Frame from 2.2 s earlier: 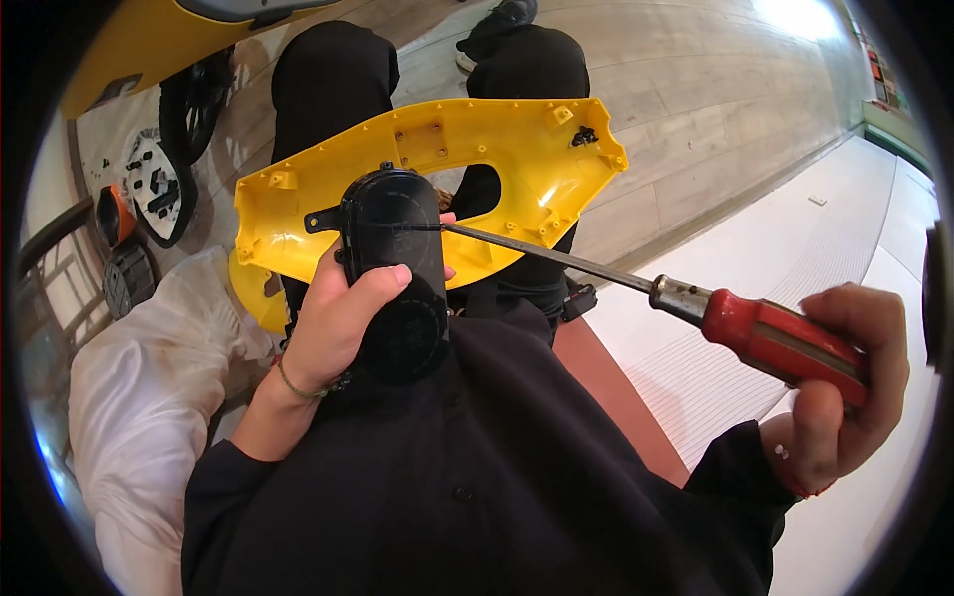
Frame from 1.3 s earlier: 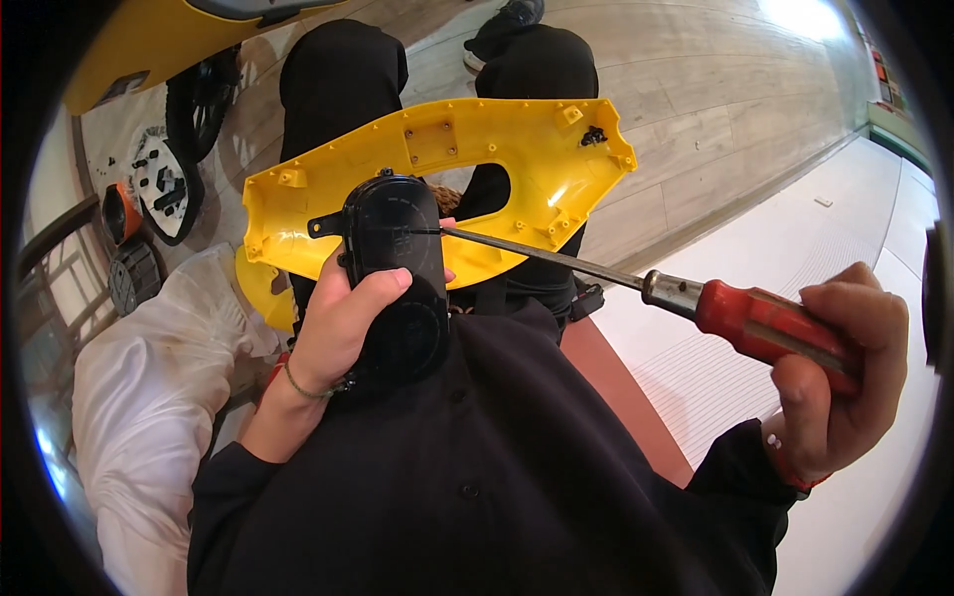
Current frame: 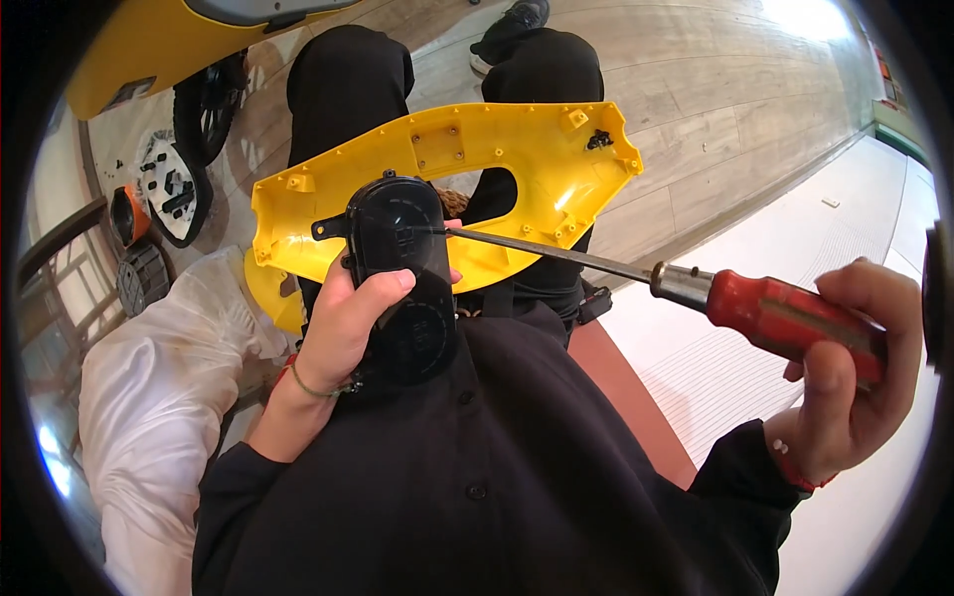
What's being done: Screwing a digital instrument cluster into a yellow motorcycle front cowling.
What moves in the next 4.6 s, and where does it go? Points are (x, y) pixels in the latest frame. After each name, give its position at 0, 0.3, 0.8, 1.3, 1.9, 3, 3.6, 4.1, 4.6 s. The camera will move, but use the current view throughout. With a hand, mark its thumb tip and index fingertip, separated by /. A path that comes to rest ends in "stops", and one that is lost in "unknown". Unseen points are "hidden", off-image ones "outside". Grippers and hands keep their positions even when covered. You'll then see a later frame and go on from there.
red-handled screwdriver: (704, 291) (702, 288) (711, 282) (701, 289) (713, 288) (705, 277) (711, 281) (722, 283) (834, 367)
right hand: (802, 388)/(845, 257) (802, 389)/(850, 272) (792, 407)/(852, 290) (784, 393)/(847, 249) (827, 356)/(879, 241) (792, 368)/(856, 262) (787, 355)/(868, 235) (809, 435)/(869, 277) unknown

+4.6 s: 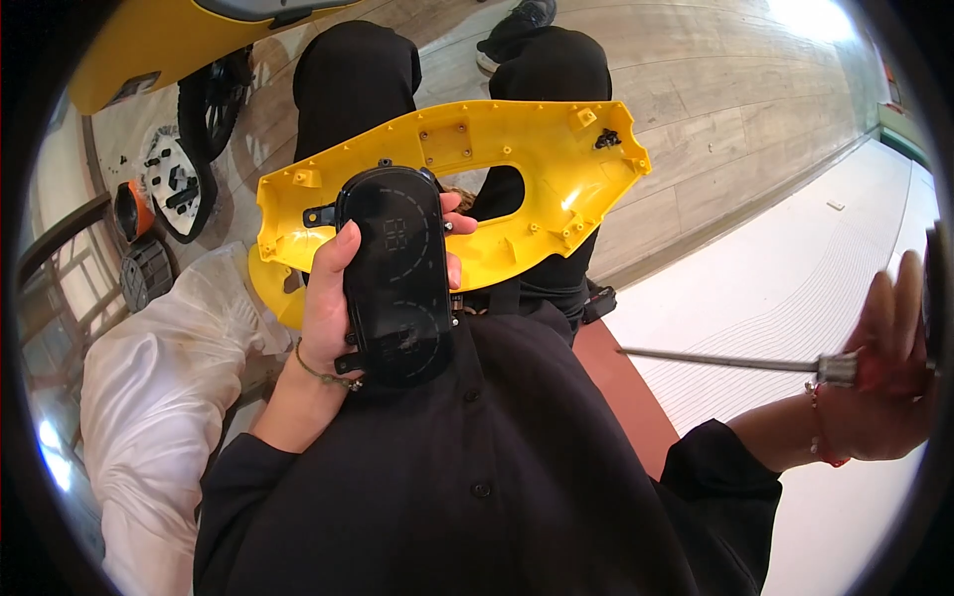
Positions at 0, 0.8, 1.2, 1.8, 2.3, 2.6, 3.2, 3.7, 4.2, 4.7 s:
black digital instrument cluster: (395, 274) (440, 290) (444, 291) (422, 278) (405, 272) (391, 252) (387, 252) stops
red-handled screwdriver: (839, 368) (545, 279) (572, 285) (655, 156) (740, 274) (807, 325) (741, 429) (728, 421) (738, 405) (733, 407)
left hand: (340, 212)/(446, 192) (398, 235)/(488, 219) (414, 235)/(497, 220) (370, 199)/(477, 199) (352, 193)/(462, 192) (312, 180)/(434, 162) (284, 199)/(424, 155) (279, 199)/(421, 151) (275, 197)/(413, 149) (285, 198)/(419, 153)

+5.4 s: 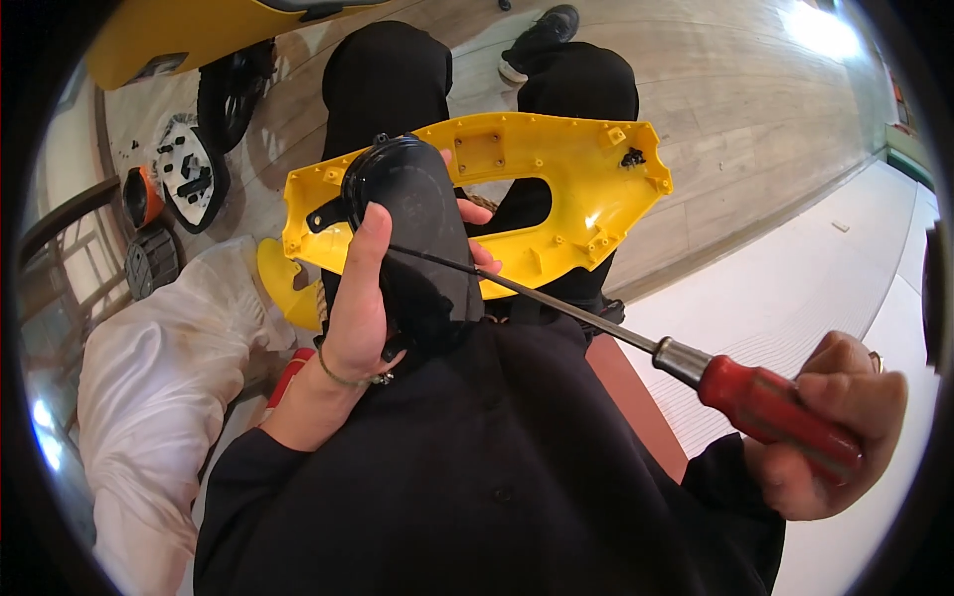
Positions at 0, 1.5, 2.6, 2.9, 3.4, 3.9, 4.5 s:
red-handled screwdriver: (692, 367) (708, 337) (706, 322) (709, 340) (706, 322) (696, 315) (694, 321)
right hand: (741, 486)/(814, 402) (779, 440)/(836, 328) (778, 406)/(830, 284) (778, 408)/(835, 314) (790, 392)/(833, 289) (776, 355)/(815, 265) (777, 394)/(818, 297)

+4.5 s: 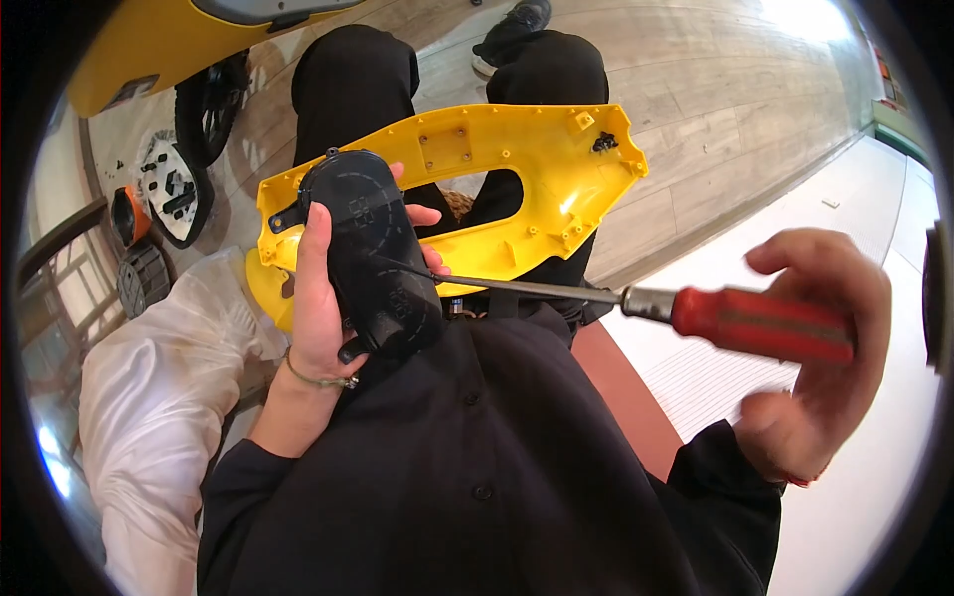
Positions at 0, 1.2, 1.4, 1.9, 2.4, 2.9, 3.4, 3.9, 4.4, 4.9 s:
black digital instrument cluster: (373, 253) (379, 253) (384, 255) (401, 254) (426, 259) (427, 258) (438, 262) (447, 296) (429, 273) (430, 267)
red-handled screwdriver: (665, 307) (679, 338) (697, 338) (600, 393) (553, 350) (542, 346) (562, 321) (581, 318) (549, 364) (539, 344)
left hand: (299, 196)/(398, 172) (307, 195)/(407, 171) (306, 197)/(414, 173) (307, 187)/(440, 164) (317, 189)/(469, 173) (317, 204)/(473, 178) (380, 186)/(485, 186) (438, 203)/(512, 255) (376, 179)/(491, 207) (359, 190)/(480, 203)
right hand: (763, 382)/(804, 273) (746, 457)/(791, 327) (811, 419)/(804, 352) (564, 359)/(574, 345) (517, 322)/(521, 301) (518, 321)/(518, 298) (518, 330)/(512, 308) (510, 380)/(505, 359) (516, 338)/(517, 320) (510, 327)/(514, 308)

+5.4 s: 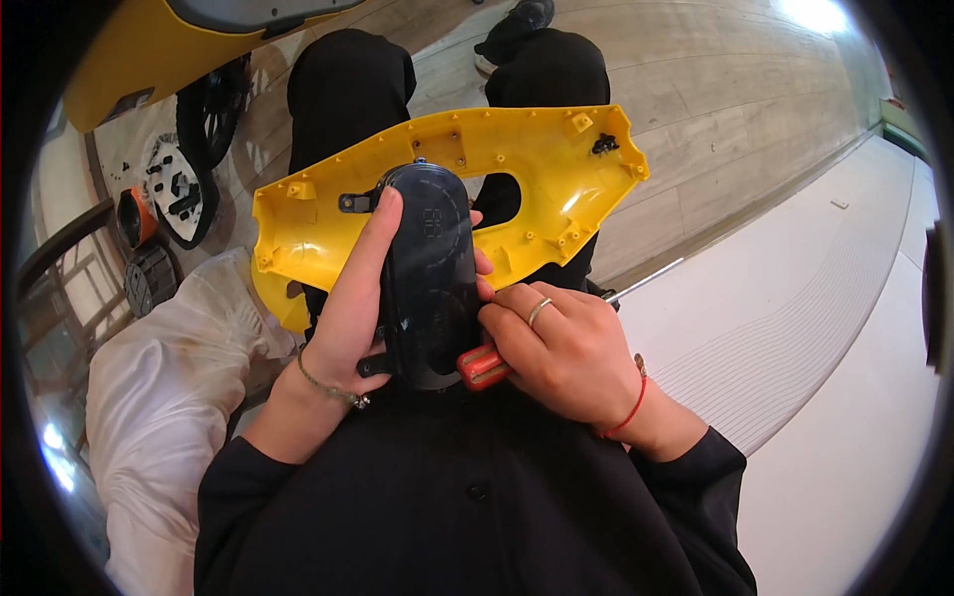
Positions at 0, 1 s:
black digital instrument cluster: (428, 276) (434, 306)
left hand: (372, 187)/(477, 215) (428, 210)/(496, 263)
right hand: (504, 339)/(495, 315) (500, 390)/(495, 368)

